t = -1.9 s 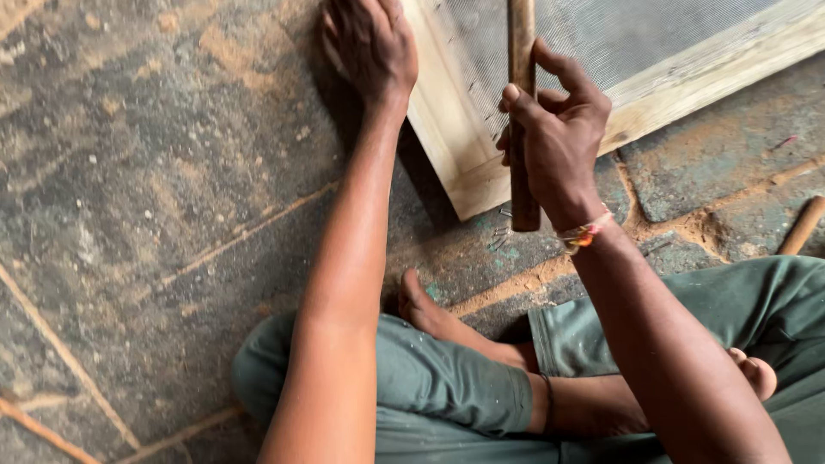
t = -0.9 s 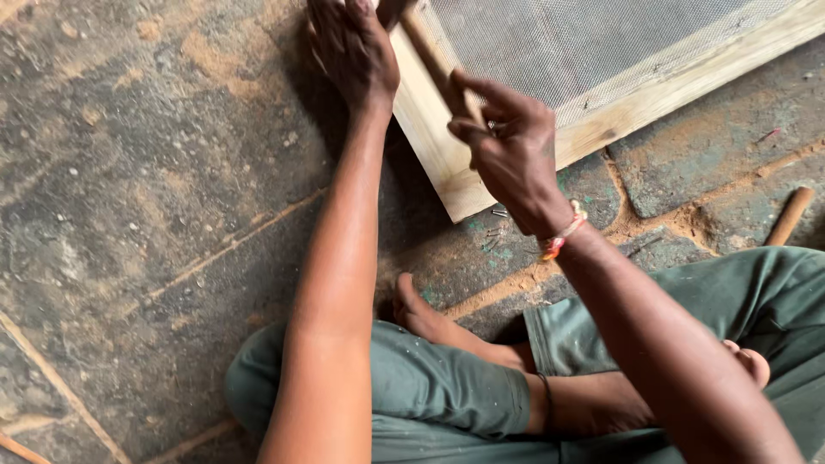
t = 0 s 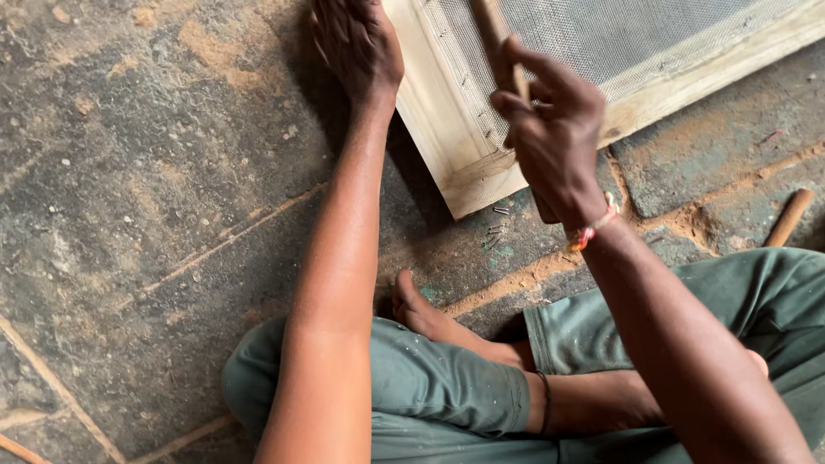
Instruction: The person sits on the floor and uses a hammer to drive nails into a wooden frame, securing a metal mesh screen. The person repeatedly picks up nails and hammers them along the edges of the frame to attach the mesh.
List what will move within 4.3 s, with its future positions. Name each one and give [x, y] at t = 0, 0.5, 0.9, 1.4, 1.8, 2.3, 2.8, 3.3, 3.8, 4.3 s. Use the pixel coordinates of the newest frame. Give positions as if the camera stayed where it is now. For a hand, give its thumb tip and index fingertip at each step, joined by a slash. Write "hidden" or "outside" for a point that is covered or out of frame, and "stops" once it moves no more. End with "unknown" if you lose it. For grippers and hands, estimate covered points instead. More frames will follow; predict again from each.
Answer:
wooden-handled hammer: [505, 64] [520, 53] [521, 67] [567, 115] [664, 223] [636, 222] [660, 232] [673, 235] [675, 236] [665, 233]
wooden frame with mesh screen: [583, 41] [583, 41] [583, 41] [583, 41] [583, 41] [685, 27] [527, 56] stops
left hand: outside outside outside outside [446, 131]/[380, 116] [439, 134]/[427, 143] [250, 165]/[230, 161] [482, 220]/[477, 226] [504, 220]/[498, 216] [365, 141]/[359, 135]
right hand: [502, 89]/[516, 32] [524, 76]/[520, 31] [519, 75]/[511, 35] [556, 149]/[584, 96] [652, 227]/[681, 194] [602, 242]/[647, 208] [644, 248]/[663, 214] [652, 250]/[678, 216] [653, 252]/[683, 217] [646, 249]/[676, 216]

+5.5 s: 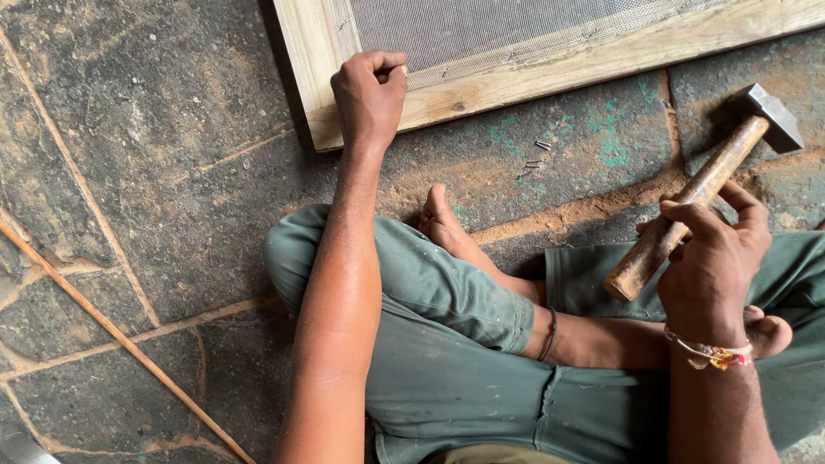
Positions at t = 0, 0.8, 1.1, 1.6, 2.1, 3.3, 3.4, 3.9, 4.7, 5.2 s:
wooden-handled hammer: [696, 193] [530, 52] [526, 43] [499, 89] [488, 110] [461, 93] [471, 111] [485, 90] [463, 130] [551, 145]
left hand: [401, 68]/[401, 61] [397, 78]/[371, 53] [395, 81]/[369, 54] [396, 88]/[374, 75] [387, 88]/[361, 69] [306, 58]/[270, 69] [308, 59]/[274, 70] [315, 57]/[279, 66] [307, 60]/[272, 71] [279, 49]/[235, 49]
right hand: [676, 205]/[717, 179] [495, 70]/[480, 34] [501, 60]/[479, 25] [494, 101]/[479, 71] [490, 130]/[473, 91] [470, 128]/[455, 91] [476, 132]/[462, 92] [482, 117]/[471, 101] [476, 139]/[457, 120] [543, 171]/[561, 128]

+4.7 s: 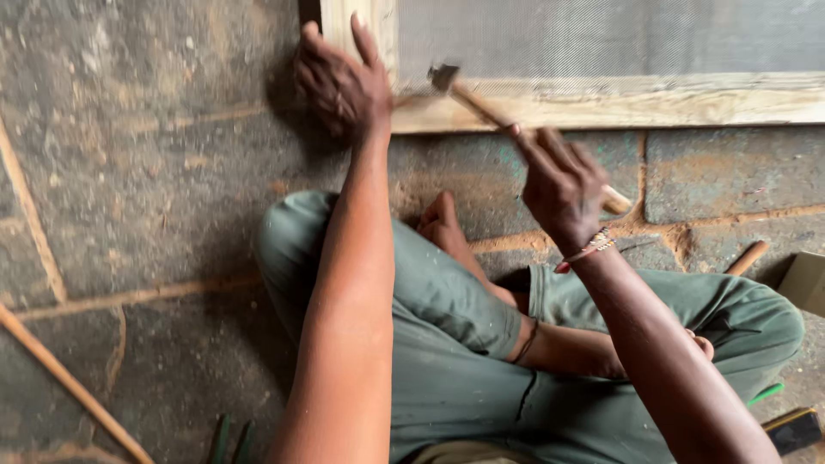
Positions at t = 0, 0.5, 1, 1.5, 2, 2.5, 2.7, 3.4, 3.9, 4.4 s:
wooden-handled hammer: [522, 137] [598, 164] [633, 217] [630, 213] [636, 221] [633, 221] [636, 218] [638, 216] [670, 139] [670, 90]
small metal nail: hidden hidden hidden hidden [526, 120] [505, 61] [502, 61] [497, 69] [503, 66] hidden
left hand: [353, 30]/[306, 29] [349, 9]/outside [501, 179]/[495, 182] [501, 196]/[497, 181] [520, 124]/[529, 120] [505, 61]/[503, 48] [502, 63]/[498, 57] [495, 68]/[486, 71] [502, 63]/[496, 72] [516, 81]/[501, 84]
right hand: [529, 147]/[522, 126] [582, 186]/[614, 152] [627, 227]/[638, 203] [626, 224]/[636, 198] [630, 230]/[640, 205] [628, 230]/[638, 205] [632, 227]/[641, 203] [634, 223]/[644, 201] [647, 140]/[672, 106] [672, 85]/[654, 74]

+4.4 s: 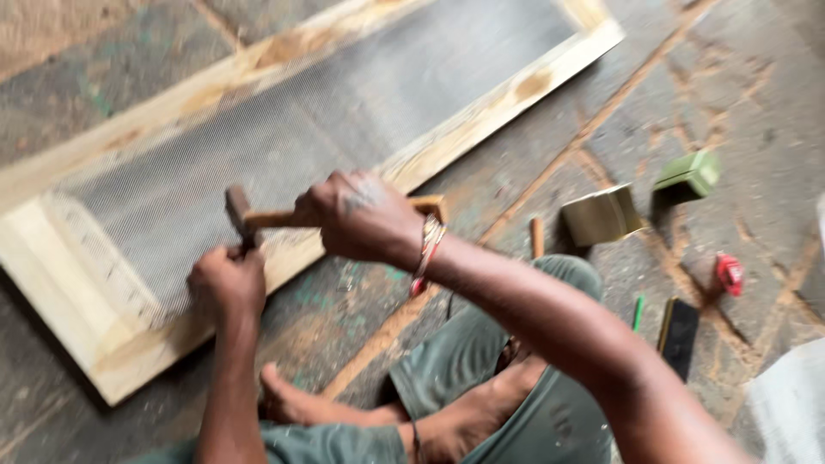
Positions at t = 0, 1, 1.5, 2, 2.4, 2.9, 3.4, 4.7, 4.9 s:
wooden-handled hammer: [329, 214] [329, 252] [321, 241] [325, 255] [318, 236] [325, 228] [321, 235] [418, 266] [436, 257]
left hand: [254, 251]/[246, 260] [239, 246]/[236, 249] [177, 251]/[155, 248] [154, 248]/[111, 248] [155, 246]/[115, 248] [157, 248]/[117, 249] [158, 248]/[121, 249] [304, 280]/[304, 291] [319, 305]/[316, 307]
right hand: [325, 212]/[309, 212] [330, 261]/[322, 247] [326, 259]/[316, 238] [324, 263]/[309, 244] [320, 250]/[312, 226] [319, 245]/[312, 224] [323, 254]/[314, 240] [418, 277]/[417, 252] [435, 270]/[437, 243]

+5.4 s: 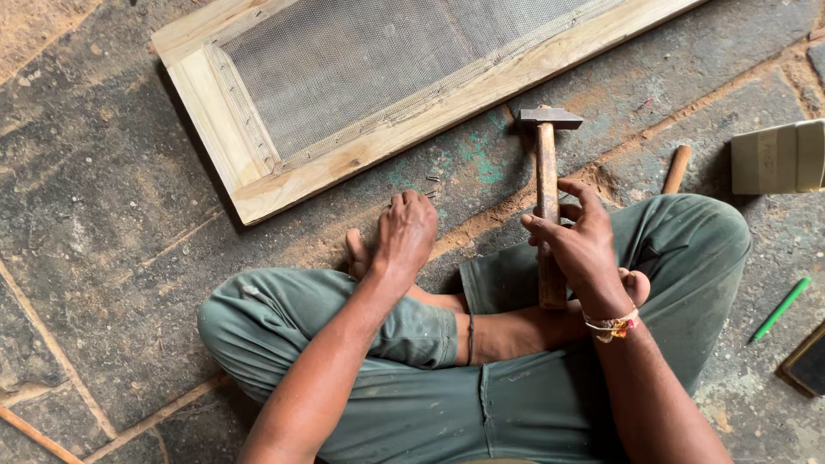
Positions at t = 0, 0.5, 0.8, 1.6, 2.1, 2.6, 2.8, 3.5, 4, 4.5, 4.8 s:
wooden-handled hammer: [548, 201] [549, 200] [548, 198] [549, 189] [549, 189] [548, 193] [547, 194] [547, 193] [480, 119] [470, 119] [470, 124]
small metal nail: hidden hidden hidden [491, 210] [410, 101] [401, 99] [399, 100] [400, 102] [399, 106] [406, 103] hidden
left hand: [414, 216]/[412, 206] [414, 214]/[412, 214] [427, 223]/[419, 215] [483, 216]/[483, 211] [414, 106]/[417, 117] [406, 96]/[402, 105] [406, 98]/[402, 106] [404, 99]/[398, 107] [404, 101]/[398, 108] [405, 104]/[396, 103] [382, 110]/[375, 86]
right hand: [527, 220]/[554, 185] [523, 215]/[557, 182] [523, 215]/[558, 183] [496, 217]/[499, 207] [521, 205]/[552, 156] [524, 210]/[557, 164] [523, 210]/[559, 167] [527, 208]/[545, 181] [485, 155]/[486, 102] [481, 150]/[463, 106] [481, 144]/[466, 107]

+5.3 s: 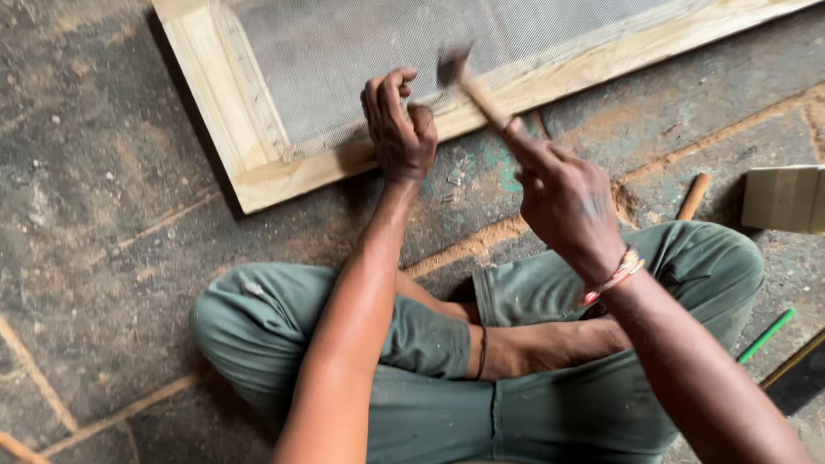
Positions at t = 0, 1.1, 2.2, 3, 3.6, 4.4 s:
wooden-handled hammer: [518, 139] [519, 158] [568, 283] stops
wooden frame with mesh screen: [445, 39] [445, 39] [445, 39] [551, 36] [497, 81] [460, 124]
left hand: [413, 115]/[409, 84] [408, 119]/[403, 84] [312, 90]/[283, 68] [227, 200]/[213, 212] [121, 275]/[98, 277] [465, 244]/[461, 243]
right hand: [524, 168]/[516, 118] [522, 172]/[509, 132] [706, 157]/[716, 150] [801, 35]/outside [568, 248]/[577, 223] [791, 280]/outside

